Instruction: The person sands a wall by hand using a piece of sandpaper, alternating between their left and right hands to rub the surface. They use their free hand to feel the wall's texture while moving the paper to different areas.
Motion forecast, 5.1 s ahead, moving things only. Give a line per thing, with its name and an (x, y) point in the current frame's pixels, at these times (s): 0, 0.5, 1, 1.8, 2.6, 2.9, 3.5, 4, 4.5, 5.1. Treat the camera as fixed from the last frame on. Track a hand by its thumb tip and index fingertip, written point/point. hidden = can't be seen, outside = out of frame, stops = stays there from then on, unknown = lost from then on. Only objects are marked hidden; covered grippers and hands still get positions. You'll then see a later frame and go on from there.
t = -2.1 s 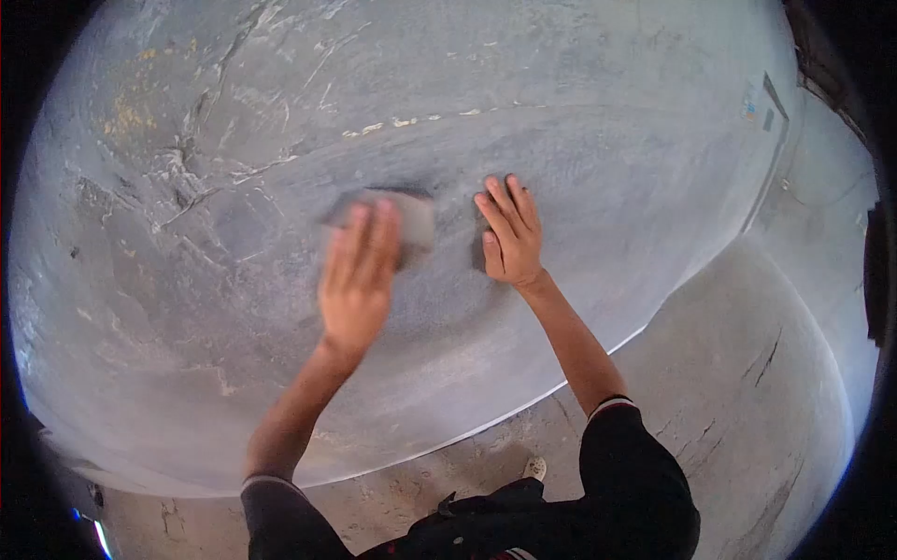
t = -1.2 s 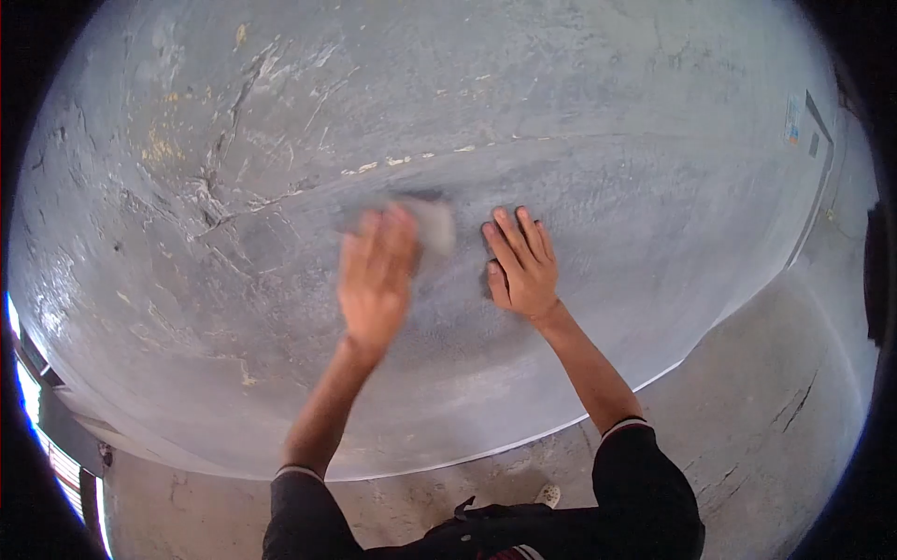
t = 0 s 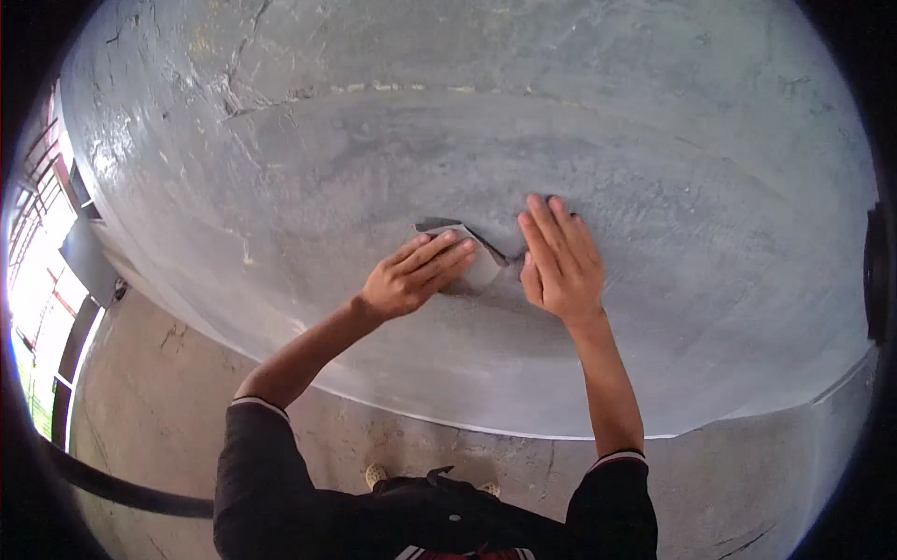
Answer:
gray sandpaper sheet: (460, 256) (429, 173) (439, 198) (474, 252) (464, 199) (476, 237) (476, 266) (413, 124) (425, 266) (399, 185)
left hand: (442, 269)/(470, 255) (408, 194)/(435, 164) (422, 213)/(452, 187) (461, 265)/(488, 241) (447, 212)/(471, 176) (459, 250)/(485, 225) (454, 265)/(491, 248) (408, 188)/(440, 156) (416, 274)/(444, 258) (382, 208)/(405, 182)
right hand: (537, 250)/(521, 217) (543, 246)/(527, 211) (541, 247)/(526, 211) (540, 252)/(528, 220) (545, 253)/(536, 217) (545, 255)/(537, 219) (556, 266)/(548, 217) (551, 261)/(541, 214) (549, 259)/(543, 213) (550, 249)/(547, 211)

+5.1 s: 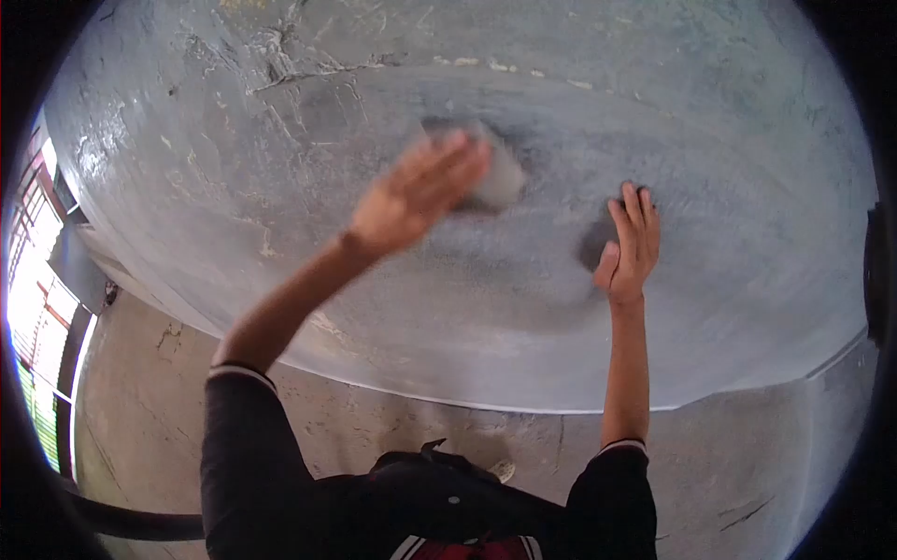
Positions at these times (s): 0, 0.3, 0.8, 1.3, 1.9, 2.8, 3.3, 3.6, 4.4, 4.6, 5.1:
gray sandpaper sheet: (469, 168) (447, 155) (455, 236) (348, 140) (382, 236) (413, 232) (409, 166) (423, 209) (443, 169) (464, 210) (479, 203)
left hand: (445, 191)/(483, 165) (437, 178)/(454, 139) (437, 244)/(461, 222) (367, 184)/(366, 148) (371, 239)/(396, 229) (399, 237)/(430, 224) (397, 199)/(429, 173) (399, 214)/(431, 197) (425, 189)/(450, 161) (440, 222)/(467, 198) (458, 222)/(498, 205)
right hand: (617, 234)/(612, 199) (600, 227)/(609, 189) (593, 221)/(612, 180) (566, 214)/(592, 169) (498, 209)/(529, 163) (511, 215)/(532, 166) (542, 234)/(537, 193) (539, 233)/(536, 193) (558, 239)/(571, 197) (586, 241)/(612, 199) (594, 253)/(623, 216)

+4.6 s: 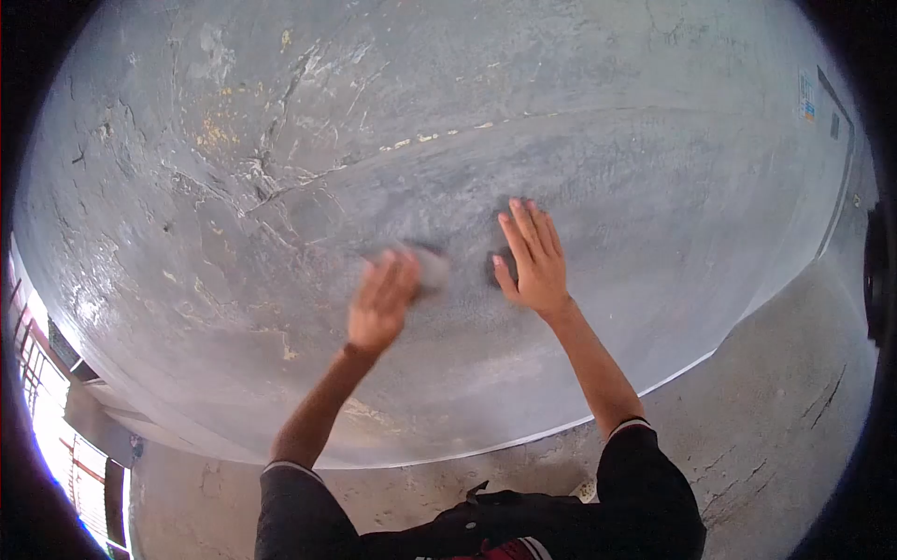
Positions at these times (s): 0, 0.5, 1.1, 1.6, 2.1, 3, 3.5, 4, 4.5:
gray sandpaper sheet: (406, 272) (414, 261) (438, 265) (461, 267) (400, 194) (444, 285) (433, 255) (418, 221) (443, 221)
left hand: (394, 287)/(404, 262) (406, 282)/(427, 258) (427, 284)/(442, 256) (447, 287)/(466, 261) (394, 223)/(414, 187) (430, 294)/(451, 270) (422, 272)/(436, 242) (413, 251)/(427, 214) (451, 258)/(450, 219)
right hand: (502, 254)/(503, 214) (517, 260)/(522, 222) (514, 261)/(519, 223) (518, 263)/(519, 225) (532, 259)/(520, 230) (540, 262)/(525, 233) unknown

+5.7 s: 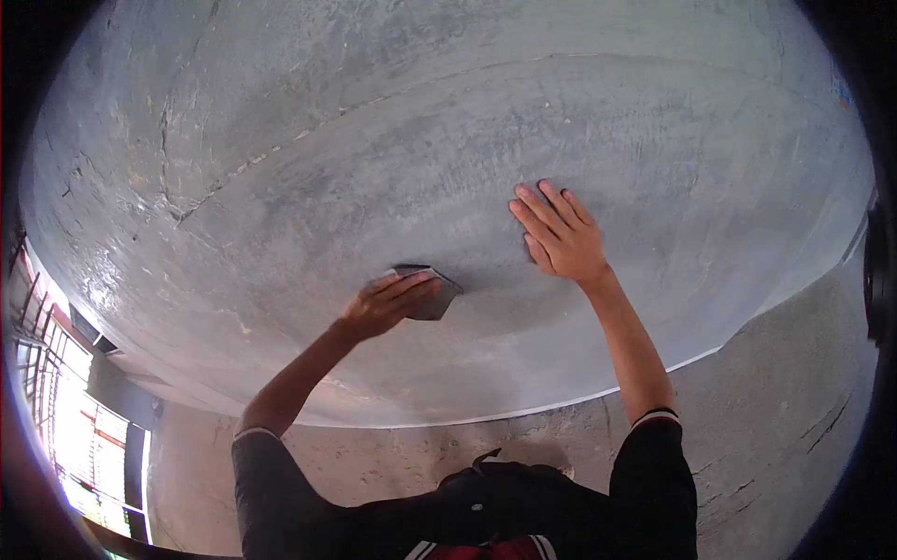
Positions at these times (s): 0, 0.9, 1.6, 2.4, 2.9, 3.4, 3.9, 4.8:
gray sandpaper sheet: (423, 291) (382, 230) (427, 263) (418, 214) (480, 246) (412, 173) (414, 158) (498, 248)
left hand: (404, 300)/(432, 287) (370, 250)/(388, 223) (418, 279)/(434, 259) (411, 240)/(433, 204) (468, 264)/(489, 240) (435, 211)/(446, 172) (420, 190)/(423, 147) (486, 272)/(511, 242)
right hand: (534, 232)/(514, 202) (611, 290)/(603, 238) (573, 260)/(580, 230) (560, 287)/(566, 284) (523, 227)/(519, 203) (562, 226)/(550, 200) (561, 231)/(548, 199) (570, 195)/(558, 159)

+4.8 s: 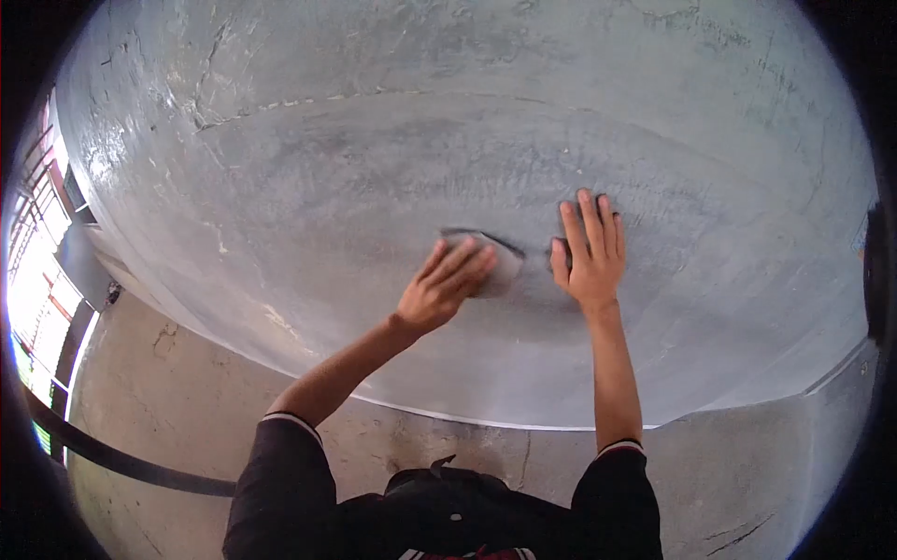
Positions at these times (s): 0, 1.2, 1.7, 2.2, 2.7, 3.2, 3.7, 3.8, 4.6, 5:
gray sandpaper sheet: (479, 262) (465, 207) (496, 239) (531, 248) (492, 132) (512, 221) (499, 244) (447, 158) (464, 139) (482, 155)
left hand: (460, 279)/(493, 260) (456, 235)/(470, 203) (483, 263)/(502, 234) (502, 259)/(542, 245) (483, 163)/(508, 132) (479, 234)/(506, 203) (472, 259)/(504, 239) (432, 192)/(453, 152) (461, 181)/(483, 144) (467, 183)/(494, 149)
right hand: (562, 239)/(564, 203) (620, 291)/(648, 261) (616, 291)/(649, 260) (613, 290)/(646, 259) (611, 287)/(644, 257) (601, 285)/(640, 250) (565, 274)/(606, 225) (565, 272)/(608, 223) unknown

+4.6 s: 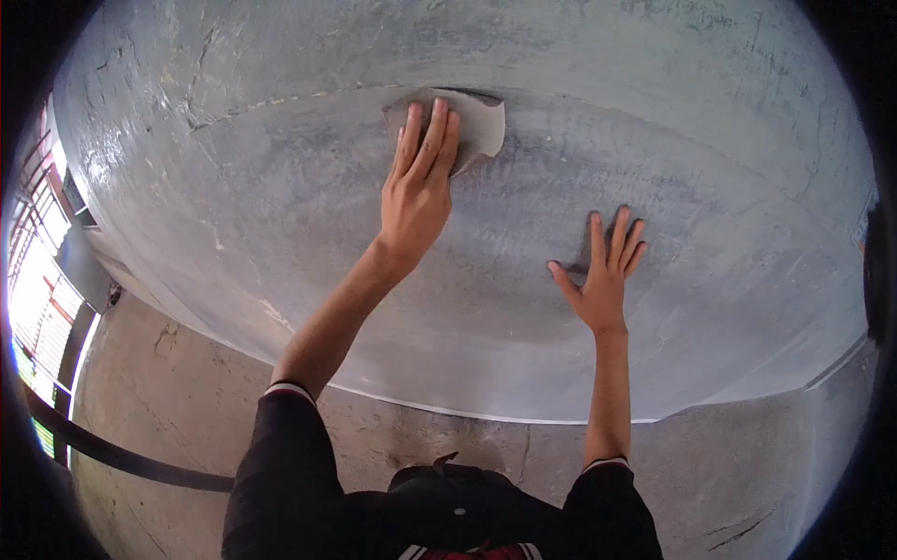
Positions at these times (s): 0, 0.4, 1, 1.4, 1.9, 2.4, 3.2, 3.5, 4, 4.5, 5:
gray sandpaper sheet: (447, 130) (465, 146) (504, 198) (517, 204) (508, 149) (510, 243) (502, 262) (484, 189) (496, 272) (505, 246) (516, 134)
left hand: (445, 172)/(465, 135) (452, 174)/(477, 140) (481, 226)/(516, 202) (498, 233)/(533, 213) (488, 176)/(521, 143) (488, 249)/(522, 234) (475, 247)/(510, 237) (456, 204)/(486, 179) (466, 265)/(496, 250) (477, 254)/(508, 235) (511, 189)/(532, 153)

